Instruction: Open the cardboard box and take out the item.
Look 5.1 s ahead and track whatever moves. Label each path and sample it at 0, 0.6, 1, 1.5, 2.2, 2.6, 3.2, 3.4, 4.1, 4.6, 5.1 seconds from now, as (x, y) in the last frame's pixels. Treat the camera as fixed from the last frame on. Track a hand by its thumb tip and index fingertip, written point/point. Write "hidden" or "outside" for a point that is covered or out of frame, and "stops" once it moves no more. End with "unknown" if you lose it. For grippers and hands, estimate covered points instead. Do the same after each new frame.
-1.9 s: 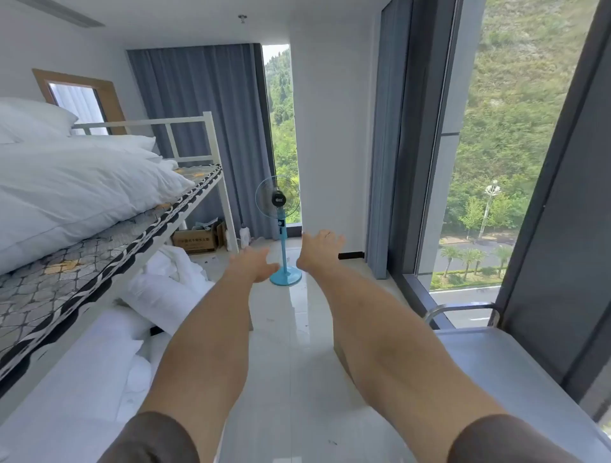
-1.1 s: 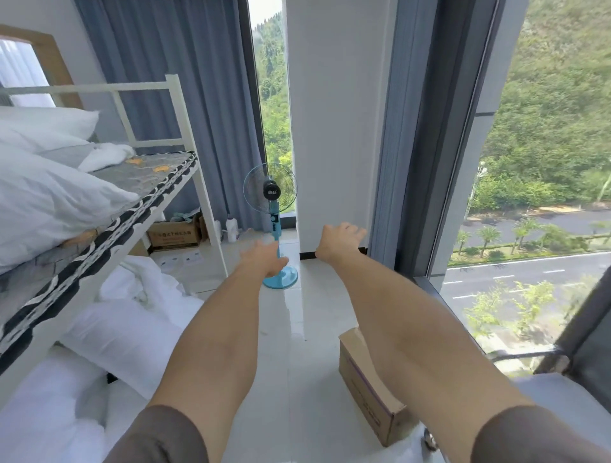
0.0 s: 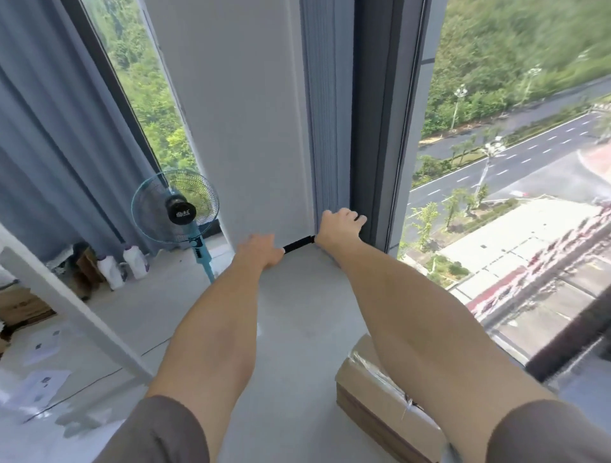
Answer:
black-handled scissors: hidden (410, 389) (410, 389) (410, 389) (407, 401) (406, 408) (372, 365) (359, 352) (352, 349) (350, 351) (357, 356)
left hand: (280, 249)/(270, 241) (362, 222)/(354, 215) (416, 262)/(411, 254) (400, 311)/(399, 306) (396, 385)/(396, 379) (395, 391)/(396, 385) (350, 368)/(346, 358) (346, 361)/(346, 355) (347, 358)/(346, 349) stops
right hand: (326, 240)/(332, 226) (407, 213)/(410, 205) (459, 266)/(469, 260) (420, 323)/(433, 323) (410, 392)/(422, 397) (410, 393)/(420, 391) (377, 362)/(379, 357) (364, 350)/(361, 344) (351, 347)/(354, 347) (355, 351)/(352, 351) (360, 355)/(358, 357)

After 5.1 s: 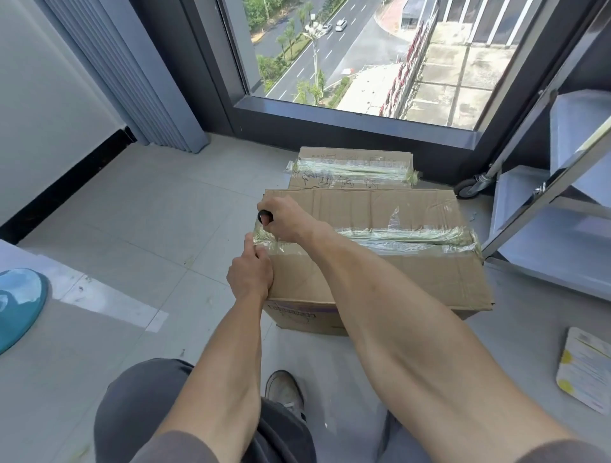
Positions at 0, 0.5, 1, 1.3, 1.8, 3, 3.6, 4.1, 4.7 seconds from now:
large cardboard box: (368, 253) (368, 253) (359, 262) (358, 261) (358, 259) (359, 282) (360, 284) (355, 276) (369, 256)
black-handled scissors: (265, 219) (295, 221) (369, 227) (399, 225) (471, 223) hidden (461, 327) (534, 171) (399, 133)
left hand: (254, 247)/(247, 234) (253, 247)/(248, 235) (254, 246)/(248, 236) (269, 249)/(264, 224) (386, 248)/(383, 245) (418, 296)/(395, 302) (359, 274)/(358, 276) (394, 249)/(404, 228) (404, 198)/(402, 204)
right hand: (274, 218)/(271, 223) (304, 216)/(298, 220) (373, 219)/(370, 229) (398, 217)/(394, 224) (470, 218)/(465, 227) (469, 206)/(457, 203) (431, 287)/(430, 292) (510, 186)/(498, 196) (402, 155)/(400, 155)

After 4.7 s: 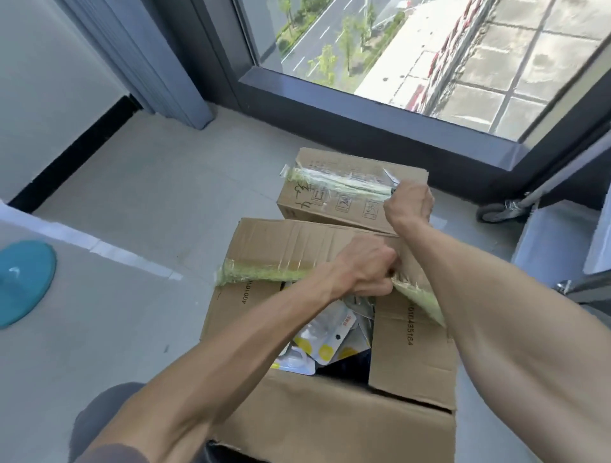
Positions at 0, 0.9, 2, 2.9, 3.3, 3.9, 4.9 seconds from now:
large cardboard box: (329, 334) (325, 362) (324, 363) (318, 383) (328, 359) hidden (349, 335)
black-handled scissors: (393, 185) (451, 327) (469, 347) (210, 355) (209, 335) (207, 310) (189, 299)
left hand: (381, 277)/(382, 276) (381, 321)/(386, 305) (358, 331)/(377, 299) (150, 339)/(150, 323) (283, 284)/(285, 231) unknown
right hand: (402, 200)/(400, 197) (450, 315)/(469, 328) (486, 376)/(471, 357) (212, 359)/(220, 356) unknown

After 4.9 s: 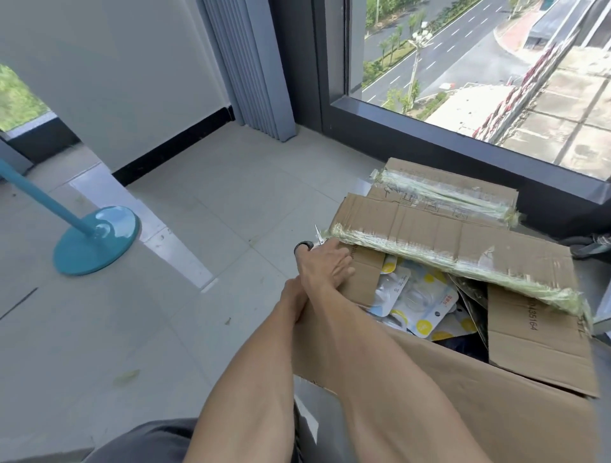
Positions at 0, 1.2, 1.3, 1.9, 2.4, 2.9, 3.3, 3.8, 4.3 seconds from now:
large cardboard box: (449, 315) (430, 309) (428, 312) (422, 321) (422, 321) (419, 316) (423, 315) (426, 302) (428, 313)
black-handled scissors: (309, 244) (415, 249) (444, 242) (449, 188) (446, 191) (445, 202) stops
left hand: (318, 276)/(314, 286) (324, 270)/(318, 262) (332, 269)/(327, 259) (388, 200)/(386, 197) (388, 195)/(381, 207) (400, 243)/(395, 241) (392, 256)/(399, 233) (393, 223)/(373, 195) (391, 216)/(383, 205)
right hand: (311, 247)/(328, 248) (400, 251)/(421, 257) (445, 239)/(465, 245) (466, 197)/(457, 197) (454, 196)/(452, 197) (447, 248)/(452, 257) (442, 276)/(450, 247) (461, 221)/(490, 201) (471, 256)/(477, 236)

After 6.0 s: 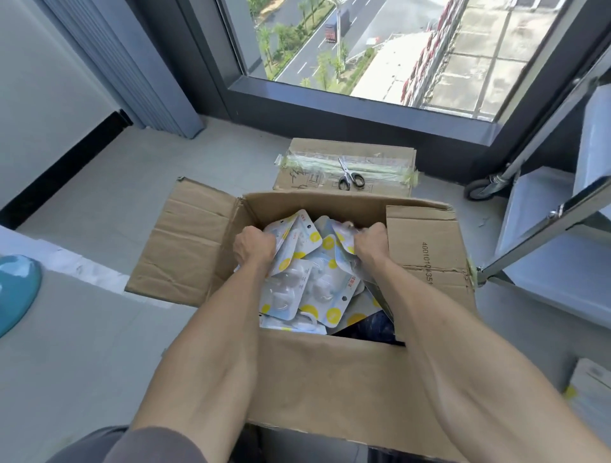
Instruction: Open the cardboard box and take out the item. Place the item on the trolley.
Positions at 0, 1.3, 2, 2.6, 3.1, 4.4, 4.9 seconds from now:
packet of round gray hooks: (275, 234) outside hidden outside outside outside outside
packet of clear hooks: (349, 239) outside hidden hidden outside outside outside
left hand: (267, 236)/(266, 244) outside unknown
right hand: (359, 235)/(356, 230) outside unknown

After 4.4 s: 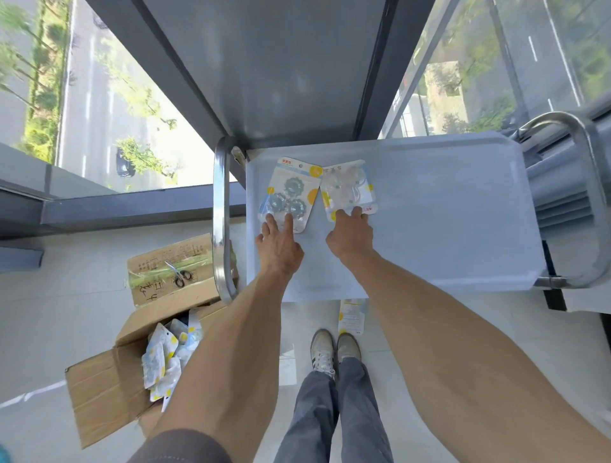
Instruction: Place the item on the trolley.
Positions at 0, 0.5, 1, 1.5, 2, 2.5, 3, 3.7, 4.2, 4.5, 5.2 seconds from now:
packet of blue flower hooks: hidden hidden hidden (109, 389) (144, 365) (157, 364) (144, 371) (48, 338) (261, 233) (358, 220) (387, 186)
packet of gray-green hooks: (195, 333) (195, 333) (195, 333) (195, 333) (194, 329) (203, 325) (192, 340) (120, 340) (376, 212) (443, 195) (438, 178)
left hand: (290, 241)/(285, 214) (271, 325)/(273, 317) (180, 433)/(183, 424) (102, 414)/(105, 410) (143, 378)/(146, 372) (148, 374)/(153, 369) (142, 378)/(142, 381) (27, 356)/(35, 354) (245, 255)/(249, 254) (354, 229)/(350, 226) (358, 198)/(349, 185)
right hand: (337, 232)/(340, 217) (326, 308)/(325, 294) (246, 396)/(248, 384) (162, 394)/(167, 392) (182, 350)/(189, 341) (198, 341)/(204, 339) (185, 357)/(189, 353) (99, 374)/(111, 372) (373, 254)/(376, 247) (452, 218)/(453, 216) (427, 198)/(425, 191)

